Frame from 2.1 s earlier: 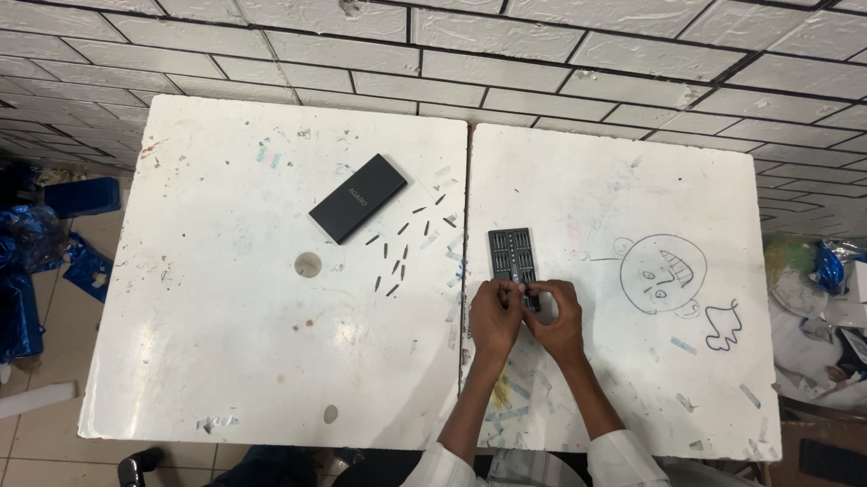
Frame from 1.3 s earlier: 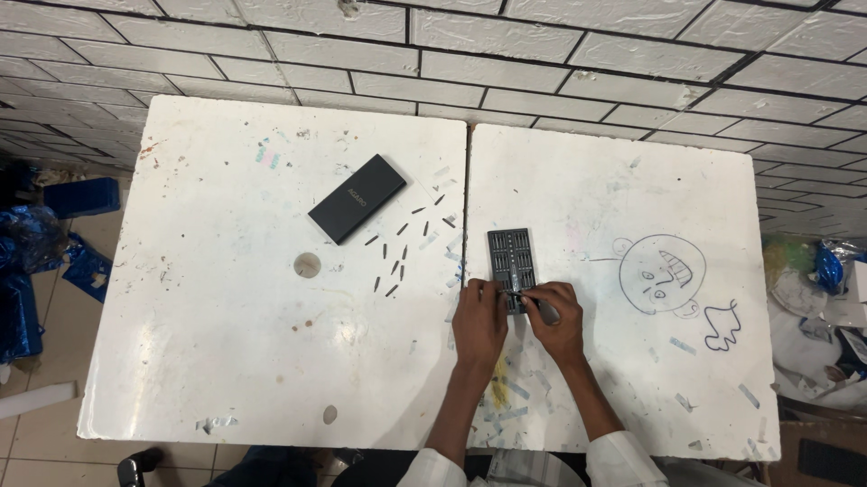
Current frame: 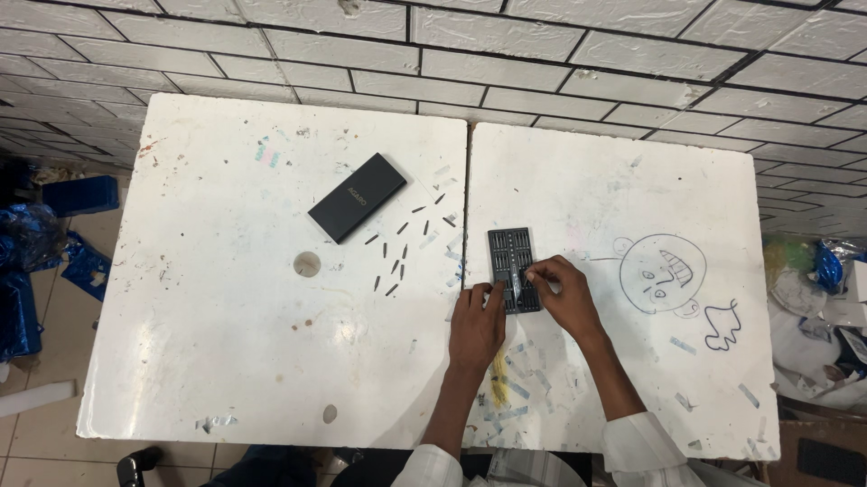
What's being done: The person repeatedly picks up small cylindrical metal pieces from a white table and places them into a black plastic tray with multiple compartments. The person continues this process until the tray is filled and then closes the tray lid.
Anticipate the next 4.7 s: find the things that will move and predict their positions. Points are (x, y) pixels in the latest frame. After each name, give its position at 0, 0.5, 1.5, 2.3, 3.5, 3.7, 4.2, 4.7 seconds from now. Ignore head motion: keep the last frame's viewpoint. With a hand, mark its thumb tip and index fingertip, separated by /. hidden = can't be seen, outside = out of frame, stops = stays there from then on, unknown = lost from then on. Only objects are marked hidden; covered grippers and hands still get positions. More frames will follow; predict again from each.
small dark screwdriver bit: (392, 289) (392, 289) (392, 289) (396, 286) (497, 297) (519, 302) stops
left hand: (501, 304)/(501, 282) (501, 305)/(500, 283) (501, 303)/(500, 282) (415, 292)/(412, 290) (504, 295)/(507, 294) (520, 298)/(522, 300) (515, 299)/(512, 300) (487, 302)/(485, 286)
right hand: (529, 275)/(528, 272) (529, 273)/(527, 271) (517, 304)/(528, 273) (514, 314)/(525, 282) (520, 312)/(536, 291) (522, 316)/(533, 300) (531, 308)/(532, 299) (527, 305)/(530, 295)

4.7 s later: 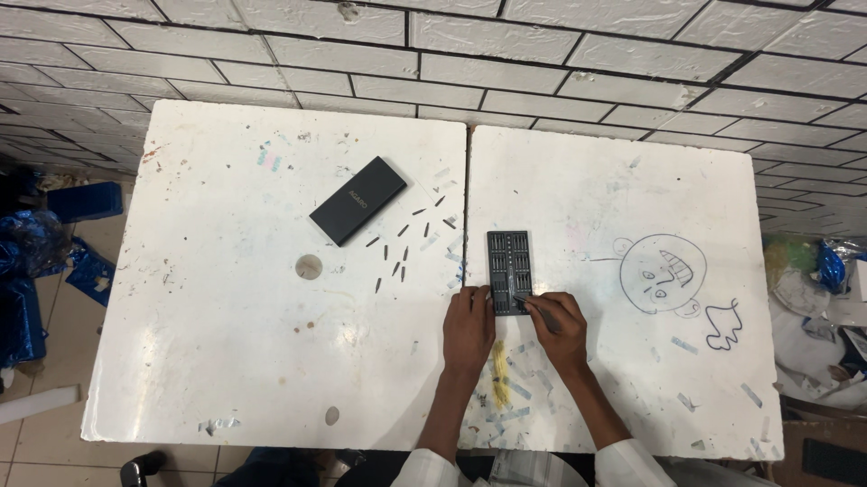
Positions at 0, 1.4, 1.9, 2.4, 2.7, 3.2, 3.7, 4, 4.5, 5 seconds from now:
small dark screwdriver bit: (523, 299) (508, 276) hidden hidden hidden hidden hidden hidden hidden hidden
small dark screwdriver bit: (402, 273) (402, 273) (402, 273) (402, 273) (402, 273) (405, 274) (453, 282) (504, 298) stops
left hand: (488, 303)/(487, 288) (487, 303)/(488, 288) (487, 303)/(488, 290) (482, 305)/(482, 298) (435, 291)/(435, 286) (405, 279)/(403, 278) (447, 288)/(448, 283) (496, 300)/(497, 298) (505, 300)/(504, 303) (508, 294)/(507, 292)
right hand: (529, 306)/(532, 296) (536, 303)/(510, 273) (523, 318)/(523, 295) (519, 318)/(523, 295) (518, 320)/(522, 297) (518, 321)/(520, 297) (508, 314)/(509, 296) (515, 309)/(514, 293) (513, 312)/(514, 301) (520, 307)/(521, 301)

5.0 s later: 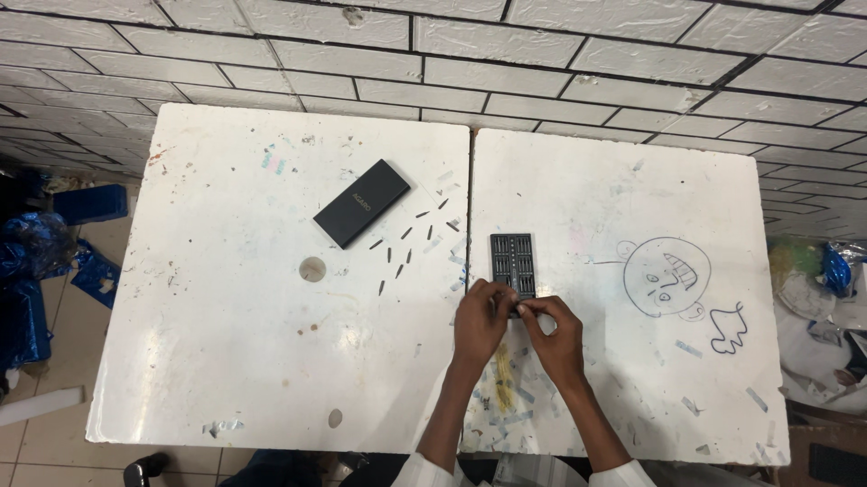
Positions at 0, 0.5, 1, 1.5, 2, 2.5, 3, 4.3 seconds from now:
small dark screwdriver bit: (512, 300) (503, 278) (504, 282) hidden hidden hidden hidden hidden
small dark screwdriver bit: (400, 271) (400, 271) (400, 271) (400, 271) (400, 271) (399, 269) (441, 281) (512, 302)
left hand: (510, 296)/(510, 294) (506, 277)/(500, 281) (507, 283)/(492, 270) (493, 293)/(490, 286) (417, 290)/(411, 283) (401, 272)/(397, 272) (445, 284)/(441, 284) (513, 299)/(516, 300)

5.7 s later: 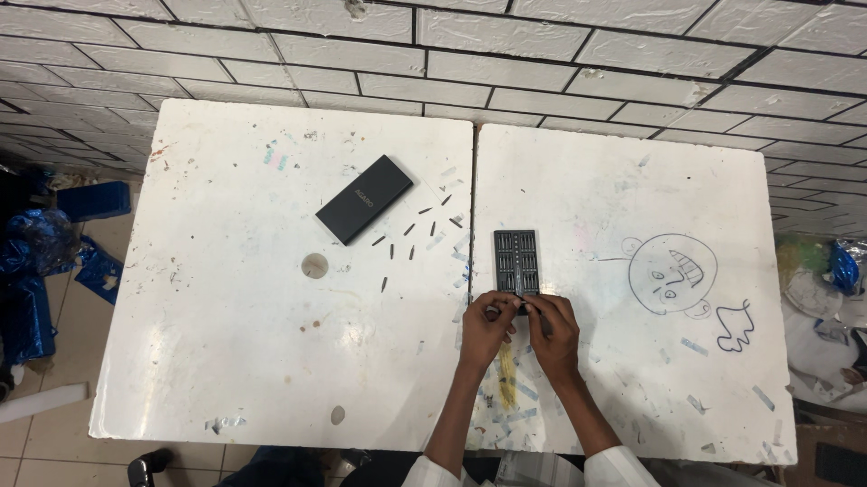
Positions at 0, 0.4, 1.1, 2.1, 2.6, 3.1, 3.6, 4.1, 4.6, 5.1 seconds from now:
small dark screwdriver bit: (522, 303) (523, 303) (523, 299) (509, 277) (514, 279) hidden hidden hidden hidden hidden
left hand: (517, 301)/(517, 301) (510, 297)/(511, 301) (492, 303)/(492, 286) (493, 301)/(491, 286) (492, 303)/(496, 277) (488, 312)/(504, 281) (487, 309)/(506, 280) (486, 313)/(495, 288) (395, 296)/(383, 282) (381, 287)/(383, 285)
right hand: (530, 306)/(528, 295) (529, 307)/(530, 298) (530, 305)/(530, 297) (510, 280)/(511, 277) (518, 282)/(519, 272) (525, 297)/(526, 281) (520, 302)/(521, 283) (517, 306)/(517, 292) stops

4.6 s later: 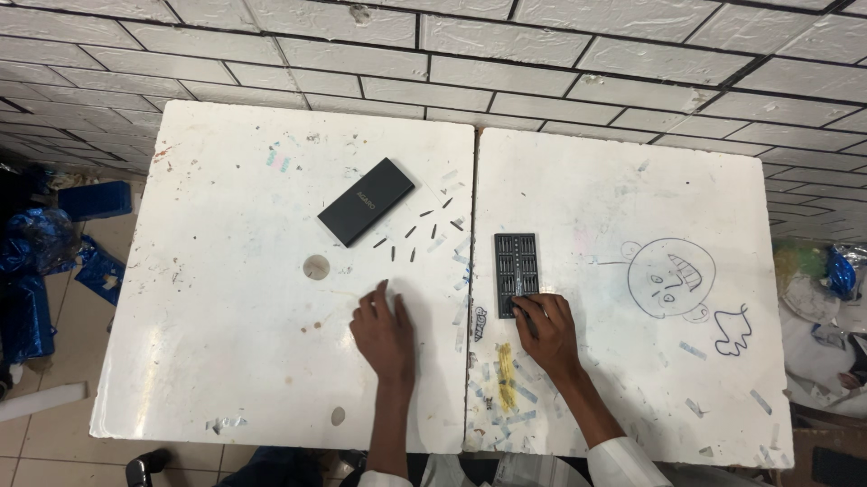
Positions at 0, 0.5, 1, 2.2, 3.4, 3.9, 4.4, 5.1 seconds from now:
small dark screwdriver bit: (385, 285) (386, 284) (399, 280) (512, 300) (518, 301) (527, 296) (530, 288) (505, 278)
left hand: (396, 299)/(383, 285) (382, 289)/(384, 287) (393, 287)/(396, 282) (511, 293)/(504, 304) (516, 298)/(514, 298) (499, 292)/(502, 290) (499, 310)/(500, 302) (489, 306)/(495, 292)
right hand: (518, 310)/(517, 298) (519, 310)/(518, 299) (519, 309)/(519, 299) (519, 312)/(524, 299) (524, 310)/(524, 292) (533, 303)/(532, 293) (538, 292)/(537, 285) (511, 282)/(509, 278)

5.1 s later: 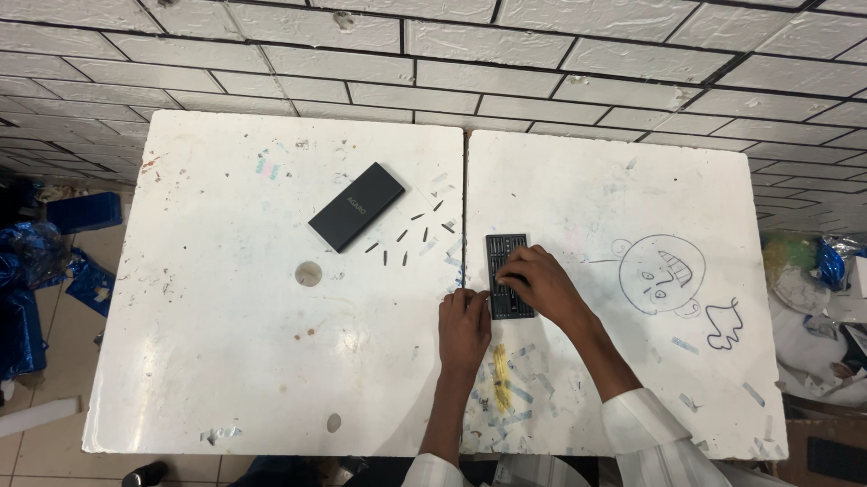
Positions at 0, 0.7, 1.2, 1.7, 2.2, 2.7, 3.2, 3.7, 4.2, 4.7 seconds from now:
small dark screwdriver bit: (405, 258) (405, 258) (405, 258) (405, 258) (405, 258) (405, 258) (406, 259) (425, 268) (490, 298) (526, 303)
left hand: (482, 307)/(487, 293) (481, 307)/(486, 293) (480, 314)/(491, 286) (483, 315)/(492, 287) (483, 313)/(491, 290) (459, 287)/(457, 275) (407, 266)/(401, 266) (425, 273)/(421, 275) (489, 301)/(486, 298) (518, 309)/(513, 309)
right hand: (504, 283)/(501, 279) (501, 287)/(499, 280) (507, 301)/(507, 284) (500, 325)/(509, 287) (500, 324)/(510, 287) (500, 323)/(510, 287) (500, 323)/(511, 288) (499, 323)/(510, 288) (531, 302)/(536, 283) (535, 305)/(533, 299)

